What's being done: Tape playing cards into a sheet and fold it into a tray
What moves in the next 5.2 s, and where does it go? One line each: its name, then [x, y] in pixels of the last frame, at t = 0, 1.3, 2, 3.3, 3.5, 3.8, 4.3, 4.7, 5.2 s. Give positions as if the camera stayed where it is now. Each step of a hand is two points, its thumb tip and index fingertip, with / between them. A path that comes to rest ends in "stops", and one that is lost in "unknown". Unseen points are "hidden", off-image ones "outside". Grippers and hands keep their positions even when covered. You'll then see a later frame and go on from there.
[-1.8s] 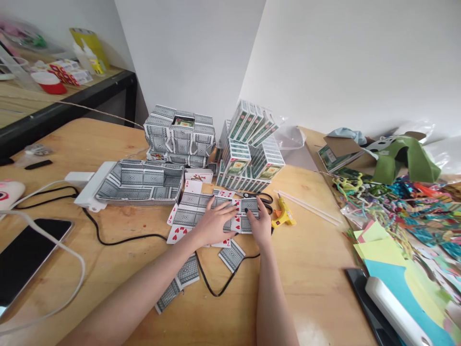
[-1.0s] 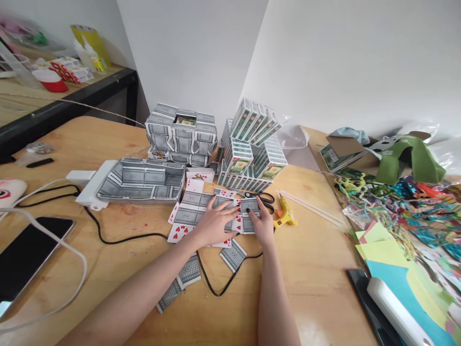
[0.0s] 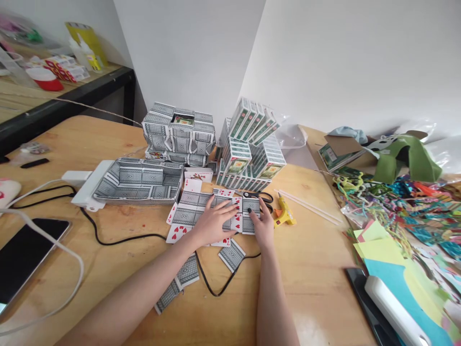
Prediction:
folded gray card panel: [251, 215] [250, 215] [250, 216] [247, 213] [246, 213] [246, 213] [238, 212] [234, 209] [233, 210]
left hand: [236, 232]/[242, 213] [237, 232]/[240, 216] [237, 231]/[240, 216] [237, 233]/[241, 213] [232, 220]/[237, 207] [223, 211]/[229, 204] stops
right hand: [252, 211]/[262, 197] [252, 211]/[263, 198] [251, 211]/[262, 199] [247, 206]/[252, 197] [248, 206]/[253, 196] [250, 206]/[254, 197] [242, 206]/[244, 195] [238, 206]/[239, 193] [235, 203]/[236, 191]

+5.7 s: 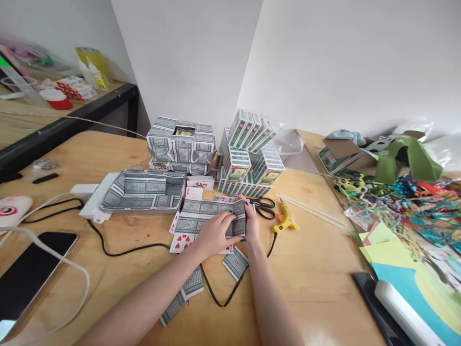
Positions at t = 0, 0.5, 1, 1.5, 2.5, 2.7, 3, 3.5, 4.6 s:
playing card sheet: [208, 224] [208, 223] [210, 224] [211, 226] [232, 231] [232, 231] [236, 228] [232, 225] [208, 222]
folded gray card panel: [239, 218] [237, 221] [239, 220] [241, 223] [260, 228] [265, 230] [265, 230] [259, 231] [180, 219]
folded gray card panel: hidden hidden hidden hidden [196, 226] [204, 234] [225, 240] [223, 253] [255, 215]
left hand: [239, 239]/[239, 220] [235, 241]/[239, 222] [236, 238]/[236, 222] [152, 191]/[157, 178] [186, 207]/[188, 206] [200, 210]/[201, 211] [223, 205]/[229, 203] [267, 217]/[268, 221] [175, 214]/[172, 199]
right hand: [244, 205]/[240, 196] [243, 208]/[240, 201] [240, 219]/[241, 200] [243, 222]/[242, 202] [242, 219]/[238, 210] [212, 235]/[212, 229] [229, 244]/[233, 243] [228, 254]/[232, 253] [259, 220]/[260, 216]

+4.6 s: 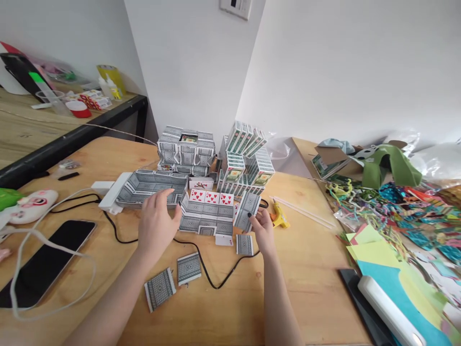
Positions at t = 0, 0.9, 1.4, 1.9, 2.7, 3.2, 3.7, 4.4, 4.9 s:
folded gray card panel: [247, 210] [248, 213] [248, 214] [248, 216] [250, 221] [253, 222] stops
left hand: [179, 206]/[177, 194] [224, 231]/[230, 219] [216, 231]/[228, 218] [234, 237]/[235, 217] [236, 236]/[241, 226] stops
right hand: [250, 215]/[252, 211] [256, 217]/[256, 215] [251, 214]/[260, 203] [250, 215]/[259, 203] [253, 218]/[257, 206] [257, 218]/[262, 207] stops

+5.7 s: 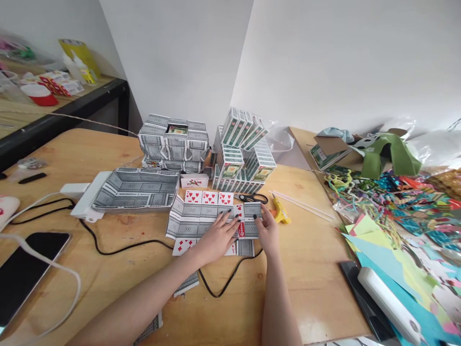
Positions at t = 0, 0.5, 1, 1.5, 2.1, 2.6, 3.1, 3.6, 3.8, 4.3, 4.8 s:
folded gray card panel: [252, 220] [251, 221] [251, 221] [248, 221] [245, 221] [240, 220] [239, 220] [236, 220] [234, 219] stops
left hand: [238, 238]/[243, 224] [238, 239]/[243, 226] [237, 238]/[242, 225] [226, 225]/[231, 215] [221, 226]/[227, 212] stops
right hand: [256, 217]/[260, 204] [256, 218]/[259, 204] [253, 217]/[258, 201] [250, 218]/[257, 201] [247, 217]/[254, 199] [243, 218]/[250, 200] [242, 218]/[246, 201] [240, 217]/[245, 203] [237, 218]/[238, 201] [236, 211]/[235, 197] [238, 210]/[236, 198]

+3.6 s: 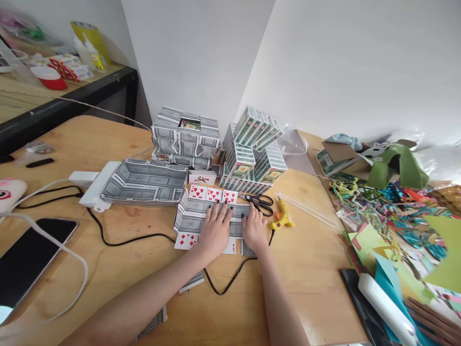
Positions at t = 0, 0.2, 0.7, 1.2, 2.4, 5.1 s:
playing card sheet: [211, 219] [211, 218] [209, 219] [210, 218] [211, 221] [221, 221]
left hand: [228, 225]/[233, 212] [227, 225]/[232, 211] [228, 225]/[232, 211] [228, 225]/[232, 211] [160, 178]/[162, 176] [228, 221]/[229, 207]
right hand: [246, 217]/[251, 203] [244, 218]/[245, 201] [244, 211]/[243, 197] [246, 211]/[244, 198] [246, 214]/[246, 203] [261, 207]/[256, 205]

